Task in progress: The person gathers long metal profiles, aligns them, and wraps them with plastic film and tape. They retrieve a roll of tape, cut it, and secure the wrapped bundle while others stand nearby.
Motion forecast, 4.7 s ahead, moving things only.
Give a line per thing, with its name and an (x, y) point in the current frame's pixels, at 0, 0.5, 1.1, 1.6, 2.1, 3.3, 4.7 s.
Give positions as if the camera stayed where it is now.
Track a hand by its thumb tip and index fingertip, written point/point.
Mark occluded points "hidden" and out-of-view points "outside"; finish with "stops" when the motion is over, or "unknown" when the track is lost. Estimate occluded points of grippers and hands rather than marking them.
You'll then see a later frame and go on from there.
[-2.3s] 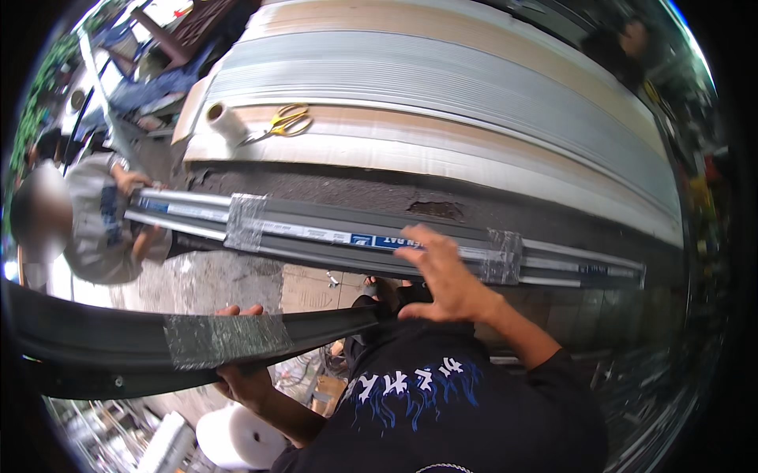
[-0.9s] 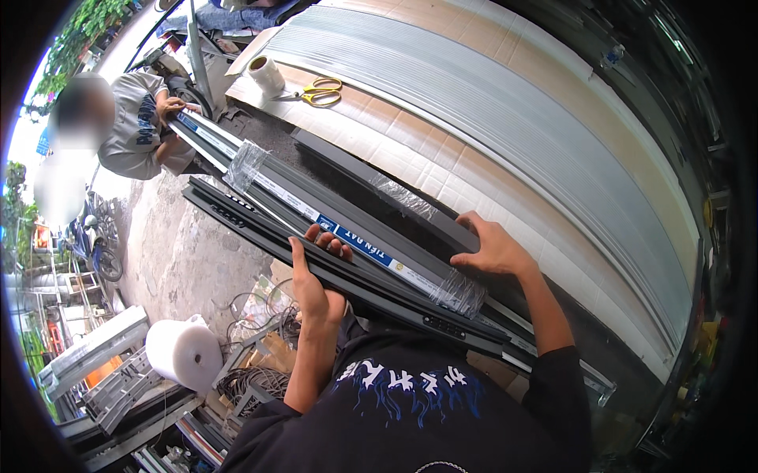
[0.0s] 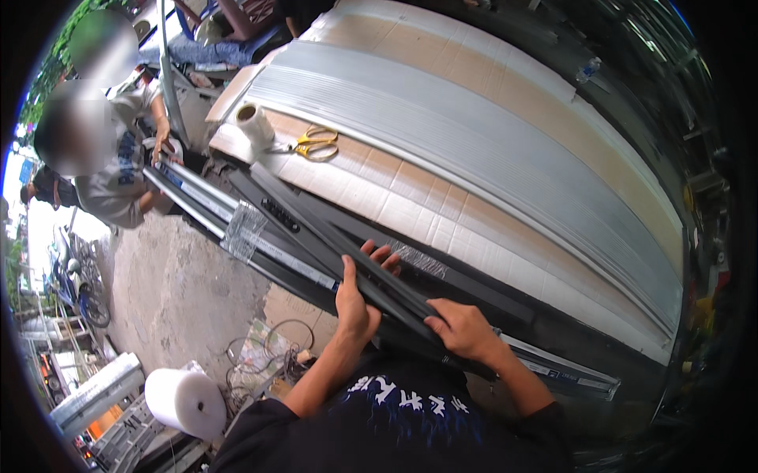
bunch of short dark profiles with rollers: (355, 263) (347, 257) (343, 255) (354, 260) (364, 260) (392, 281) hidden
left hand: (341, 256)/(371, 243) (336, 254)/(372, 233) (358, 261)/(379, 237) (376, 266)/(394, 250) (398, 323)/(404, 292) (397, 279)/(387, 266) (593, 428)/(592, 427)
right hand: (425, 322)/(428, 306) (438, 312)/(440, 295) (416, 318)/(428, 294) (420, 334)/(438, 297) (435, 315)/(442, 283) (438, 316)/(450, 292) (550, 444)/(543, 442)

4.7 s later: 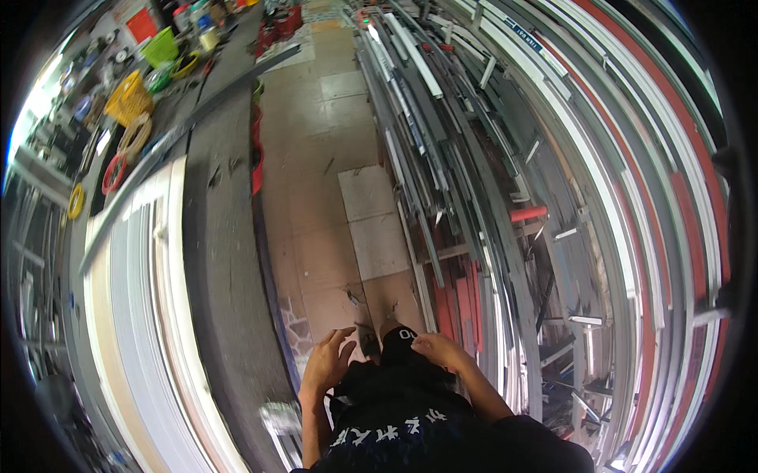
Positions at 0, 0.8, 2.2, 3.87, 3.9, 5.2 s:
bunch of long grey metal profiles: hidden hidden hidden (352, 116) (353, 116) (392, 36)
left hand: (353, 344)/(351, 330) (294, 182)/(294, 185) (414, 10)/(433, 21) (317, 15)/(325, 22) (315, 14)/(323, 21) (370, 4)/(379, 9)
right hand: (413, 346)/(416, 345) (488, 164)/(503, 159) (425, 50)/(429, 52) (381, 270)/(389, 279) (382, 269)/(389, 278) (299, 160)/(296, 168)

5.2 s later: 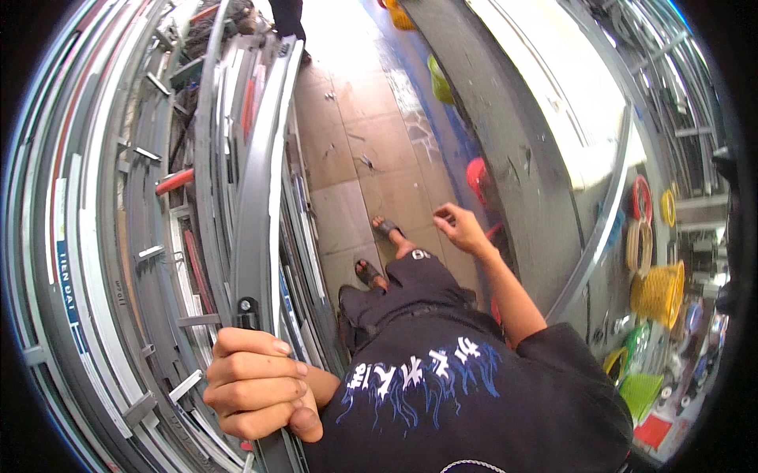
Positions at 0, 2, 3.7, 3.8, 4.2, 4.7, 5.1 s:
bunch of long grey metal profiles: (255, 248) hidden hidden hidden (550, 318) (506, 289) (498, 260)
left hand: (313, 407)/(292, 401) (206, 291)/(212, 268) unknown
right hand: (435, 220)/(436, 214) (384, 336)/(389, 334) unknown

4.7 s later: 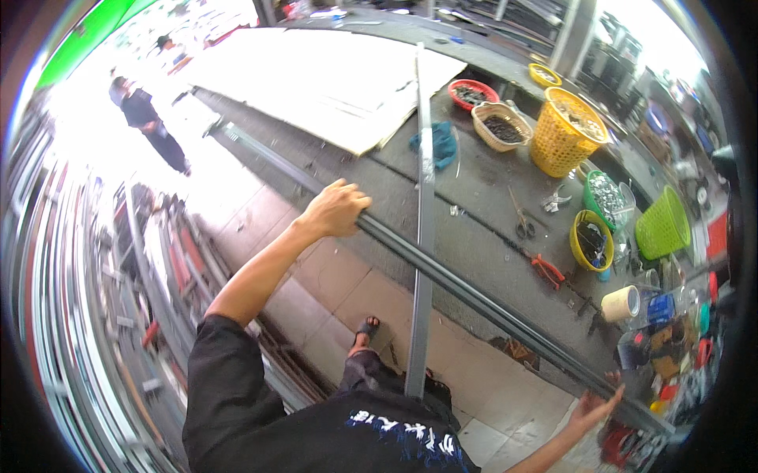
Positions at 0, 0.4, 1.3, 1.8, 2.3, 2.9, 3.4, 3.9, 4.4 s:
bunch of long grey metal profiles: (436, 271) (413, 254) (493, 248) (493, 248) (493, 248) hidden hidden hidden hidden
white woven sack with printed logo: hidden hidden hidden (637, 382) (637, 382) (637, 382) (637, 382) (639, 379) (652, 384)
left hand: (350, 221)/(355, 211) (305, 172)/(315, 161) (331, 174)/(352, 153) (453, 314)/(474, 290) (476, 406)/(473, 398) (557, 449)/(554, 442) (609, 440)/(606, 439) (637, 402)/(631, 403) (668, 381)/(663, 382)
right hand: (623, 385)/(618, 371) (536, 305)/(531, 303) (487, 256)/(466, 257) (495, 373)/(484, 371) outside/(512, 471) outside (627, 443)/(622, 446) (651, 389)/(645, 396) (667, 393)/(663, 396)

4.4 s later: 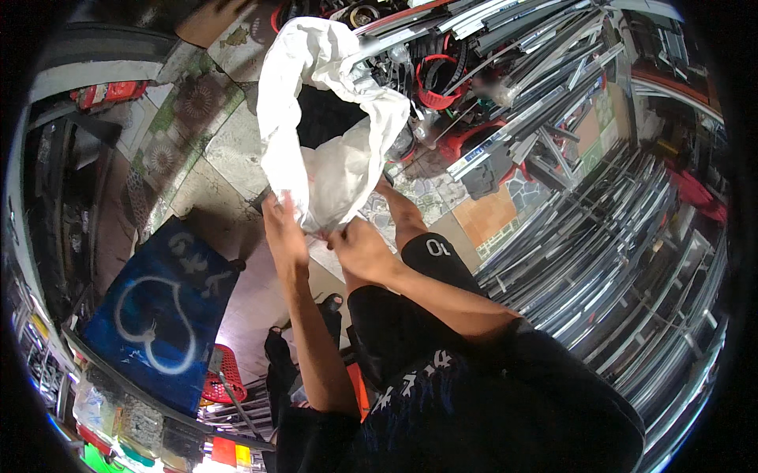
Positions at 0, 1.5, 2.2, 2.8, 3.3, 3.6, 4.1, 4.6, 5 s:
white woven sack with printed logo: (329, 130) (349, 143) (340, 129) (347, 124) (346, 121) (351, 120) (330, 101) stops
handful of short black plastic pieces: hidden hidden (329, 64) (247, 67) (260, 78) (279, 110) (327, 189) (305, 208) (282, 231)
left hand: (289, 195)/(290, 195) (314, 213)/(313, 216) (315, 199)/(310, 202) (320, 209)/(317, 211) (321, 209)/(318, 210) (324, 208)/(318, 210) (333, 200)/(344, 179) (295, 227)/(324, 218) (285, 241)/(313, 233)
right hand: (325, 234)/(335, 229) (324, 124)/(337, 118) (328, 77)/(345, 76) (273, 67)/(256, 46) (281, 77)/(281, 58) (242, 75)/(273, 38) (258, 96)/(278, 137) (318, 11)/(316, 60) (249, 143)/(282, 128)

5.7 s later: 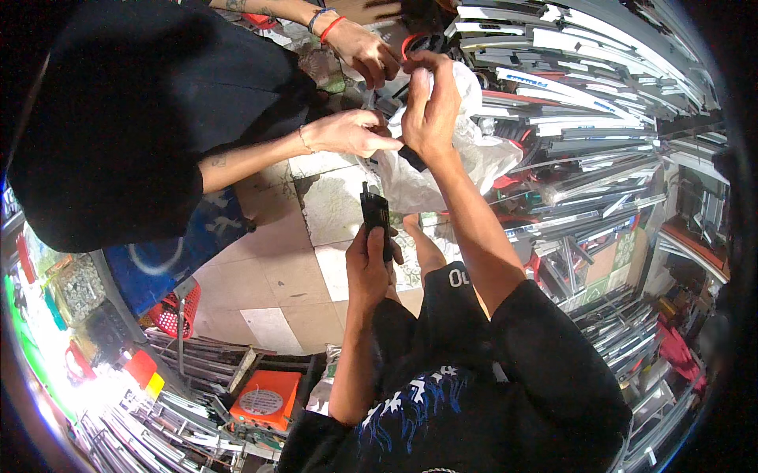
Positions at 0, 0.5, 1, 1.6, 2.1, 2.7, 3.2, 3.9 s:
handful of short black plastic pieces: (375, 219) (387, 206) (465, 153) hidden hidden hidden hidden hidden
left hand: (376, 228)/(393, 234) (393, 222)/(387, 217) (379, 196)/(382, 198) (446, 158)/(431, 145) (370, 240)/(361, 218) (251, 375)/(252, 366) (246, 376)/(256, 373) (144, 356)/(146, 352)
right hand: (417, 72)/(421, 57) (379, 211)/(405, 197) (460, 138)/(467, 141) (464, 166)/(470, 155) (352, 226)/(340, 226) (243, 384)/(250, 380) (204, 379)/(209, 374) (113, 371)/(114, 368)

